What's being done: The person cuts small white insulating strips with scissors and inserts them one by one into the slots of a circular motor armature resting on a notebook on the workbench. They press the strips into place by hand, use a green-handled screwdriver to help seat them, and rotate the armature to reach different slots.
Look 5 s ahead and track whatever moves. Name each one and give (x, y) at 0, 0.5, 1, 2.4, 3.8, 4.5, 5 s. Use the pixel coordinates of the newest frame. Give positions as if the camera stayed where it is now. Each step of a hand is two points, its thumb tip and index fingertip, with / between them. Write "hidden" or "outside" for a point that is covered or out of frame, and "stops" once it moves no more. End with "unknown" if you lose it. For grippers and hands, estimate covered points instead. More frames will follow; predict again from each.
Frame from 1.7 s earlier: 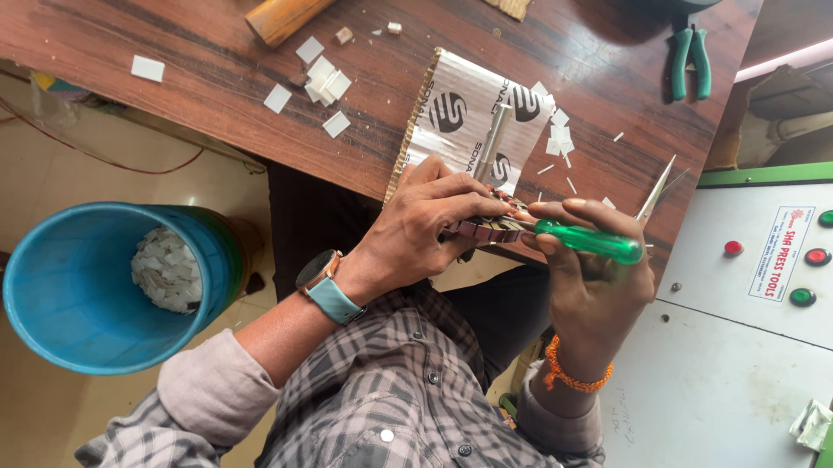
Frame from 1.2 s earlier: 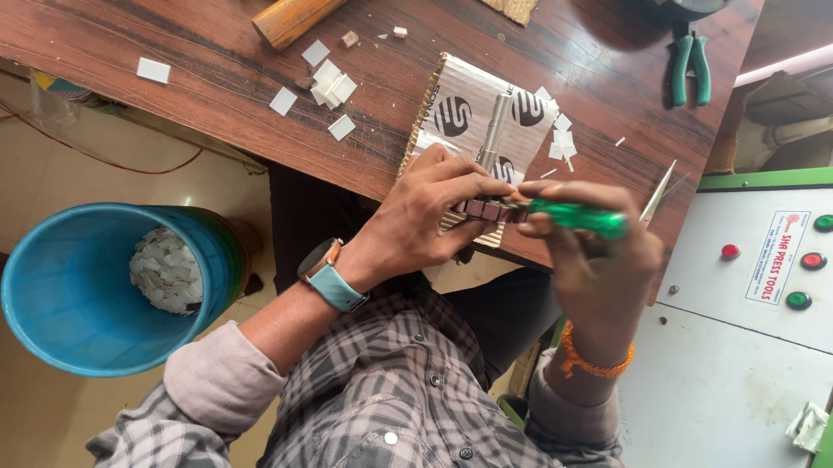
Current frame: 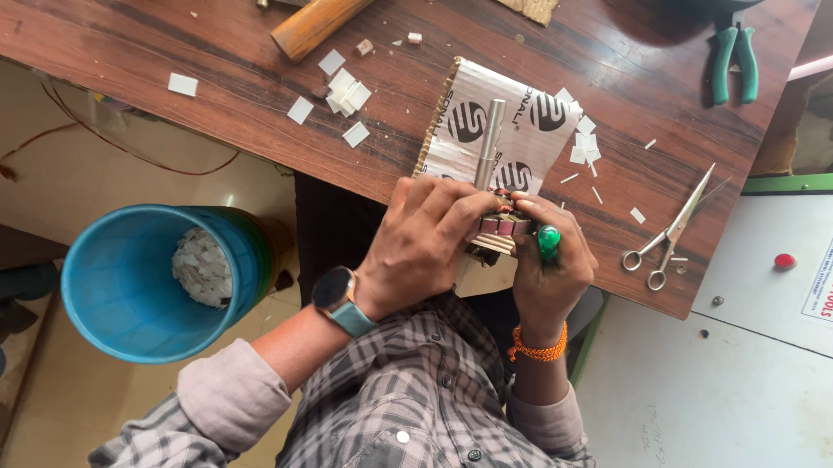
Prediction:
circular motor armature: (496, 222) (487, 231) (494, 196) (504, 181) (499, 183) (496, 180) (506, 184)
green-handled screwdriver: (548, 242) (537, 256) (570, 225) (632, 221) (616, 204) (555, 210) (632, 189)
left hand: (475, 226)/(493, 193) (486, 243)/(487, 209) (472, 210)/(488, 147) (508, 200)/(517, 152) (497, 203)/(503, 163) (494, 190)/(492, 161) (495, 188)/(492, 166)
right hand: (513, 221)/(527, 203) (496, 240)/(516, 213) (535, 215)/(540, 187) (613, 219)/(648, 192) (604, 200)/(639, 178) (525, 192)/(568, 185) (638, 187)/(648, 176)

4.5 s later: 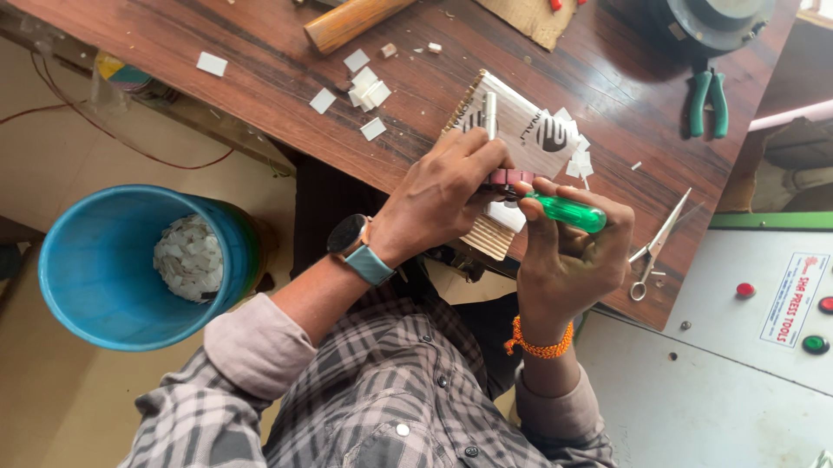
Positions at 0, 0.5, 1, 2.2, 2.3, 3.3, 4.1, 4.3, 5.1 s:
circular motor armature: (501, 182) (509, 189) (519, 196) (511, 182) (508, 184) (518, 142) stops
green-handled screwdriver: (557, 209) (617, 208) (660, 164) stops
small white insulating strip: (323, 100) (323, 100) (323, 100) (323, 100) (323, 100) (326, 107) (397, 214) (456, 245) (483, 301)
left hand: (496, 194)/(498, 166) (496, 193)/(496, 171) (502, 202)/(519, 178) (496, 204)/(511, 168) (495, 207)/(500, 174) (341, 95)/(322, 69) (390, 216)/(402, 193) (442, 246)/(448, 202) (484, 309)/(484, 294)
right hand: (530, 192)/(569, 188) (623, 206)/(631, 196) (513, 215)/(531, 166) (523, 211)/(521, 150) (518, 213)/(511, 153) (530, 143)/(539, 106) (569, 176)/(568, 169) (498, 247)/(486, 234) (480, 300)/(488, 299)

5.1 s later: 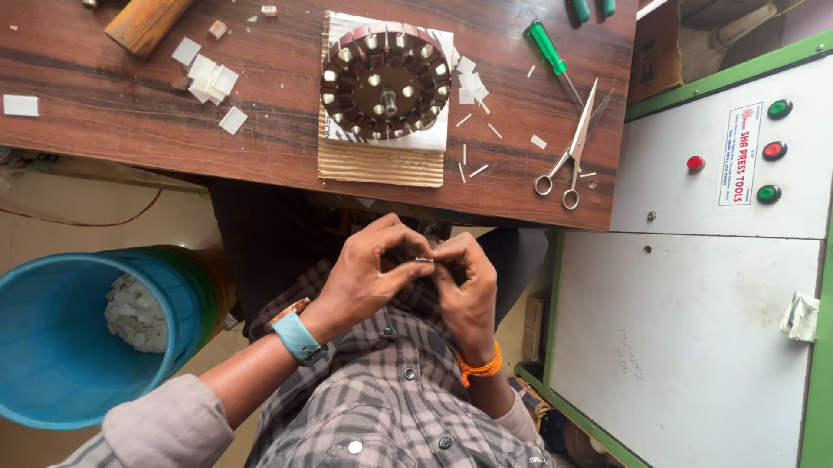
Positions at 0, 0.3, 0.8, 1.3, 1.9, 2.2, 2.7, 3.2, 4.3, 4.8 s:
steel scissors: (577, 147) (577, 147) (575, 164) (580, 183) (479, 236) (450, 254) (450, 253) (448, 254) (514, 209) (527, 235)
small white insulating strip: (424, 260) (413, 263) (427, 236) (442, 210) (454, 204) (442, 213) (445, 212) (444, 214) (410, 239) (438, 242)
left hand: (429, 267)/(425, 253) (430, 270)/(434, 265) (422, 243)/(428, 240) (435, 201)/(449, 196) (455, 196)/(461, 190) (448, 201)/(448, 202) (449, 198)/(448, 201) (447, 199)/(448, 200) (419, 241)/(423, 202) (443, 244)/(442, 233)
right hand: (429, 259)/(436, 255) (505, 228)/(515, 225) (563, 210)/(572, 213) (582, 233)/(609, 200) (462, 297)/(454, 257) (447, 335)/(422, 284) (446, 333)/(422, 283) (442, 335)/(418, 280) (457, 247)/(461, 210) (444, 250)/(458, 233)

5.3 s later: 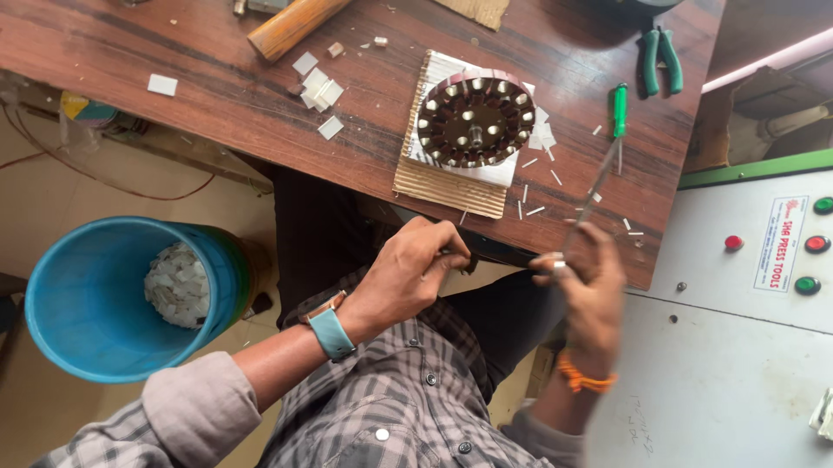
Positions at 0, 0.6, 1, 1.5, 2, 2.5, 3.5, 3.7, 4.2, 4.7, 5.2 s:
steel scissors: (588, 208) (592, 210) (592, 210) (592, 210) (598, 205) (574, 230) stops
smartphone: hidden hidden hidden hidden hidden hidden (332, 248) (288, 250) (275, 250) (291, 255) (284, 253)
left hand: (462, 256)/(462, 256) (449, 265)/(452, 267) (449, 241)/(454, 241) (470, 244)/(475, 244) (481, 281)/(486, 285) (474, 280)/(486, 282) (219, 237)/(309, 196) (193, 243)/(267, 184) (186, 252)/(241, 171) (194, 238)/(270, 179) (196, 239)/(266, 190)
right hand: (554, 259)/(573, 224) (518, 361)/(462, 339) (526, 355)/(488, 367) (643, 236)/(639, 229) (584, 244)/(591, 236) (548, 313)/(500, 311) (400, 254)/(383, 243) (355, 288)/(347, 247) (351, 273)/(350, 267) (316, 315)/(339, 272) (355, 282)/(345, 273)

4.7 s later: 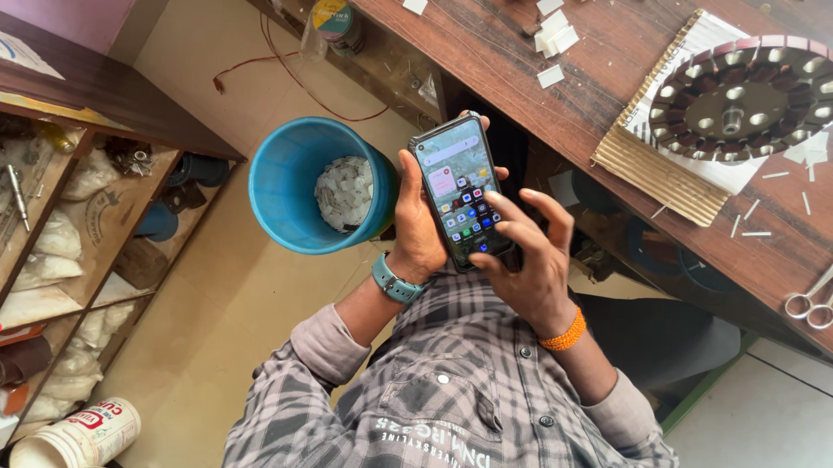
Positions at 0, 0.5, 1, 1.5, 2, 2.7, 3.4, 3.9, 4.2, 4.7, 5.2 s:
steel scissors: (820, 294) (820, 294) (820, 294) (820, 294) (820, 294) (820, 294) (768, 326) (728, 305) (710, 294) (666, 287) (741, 304)
small white insulating strip: hidden hidden hidden hidden hidden (378, 76) (669, 255) (670, 246) (668, 238) (651, 235) (667, 207)
smartphone: (462, 192) (451, 189) (419, 149) (391, 76) hidden hidden hidden hidden hidden hidden hidden
left hand: (394, 149)/(467, 115) (391, 152)/(456, 126) (376, 91)/(425, 98) (378, 4)/(376, 8) outside (361, 66)/(371, 60) (653, 250)/(671, 239) (676, 235)/(676, 234) (675, 228)/(670, 229) (664, 224)/(652, 227) (661, 194)/(661, 190)
right hand: (465, 254)/(503, 223) (506, 239)/(504, 226) (699, 276)/(701, 280) (696, 373)/(696, 359) (763, 383)/(762, 378) (721, 326)/(778, 313) (607, 347)/(618, 297) (581, 353)/(574, 297) (577, 344)/(575, 291) (568, 339)/(565, 303) (609, 327)/(614, 296)

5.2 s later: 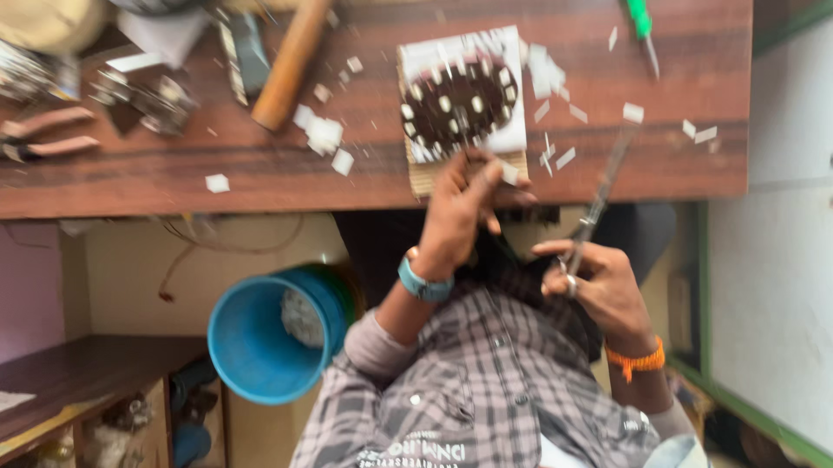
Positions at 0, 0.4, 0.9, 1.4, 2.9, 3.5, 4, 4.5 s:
steel scissors: (591, 218) (603, 196) (552, 224) (526, 240) (633, 117) stops
small white insulating strip: (509, 173) (497, 174) (505, 180) (513, 187) (482, 229) (491, 241) (476, 236) (488, 220)
left hand: (494, 170)/(497, 162) (493, 181)/(499, 161) (506, 175)/(512, 170) (506, 184)/(510, 181) (477, 227)/(471, 223) (484, 244)/(489, 235) (469, 238)/(469, 231) (490, 226)/(487, 213)
right hand: (547, 285)/(539, 254) (552, 252)/(549, 206) (529, 288)/(515, 240) (518, 310)/(502, 268) (494, 235)/(490, 204) (504, 249)/(501, 242) (483, 238)/(483, 223) (499, 220)/(495, 217)

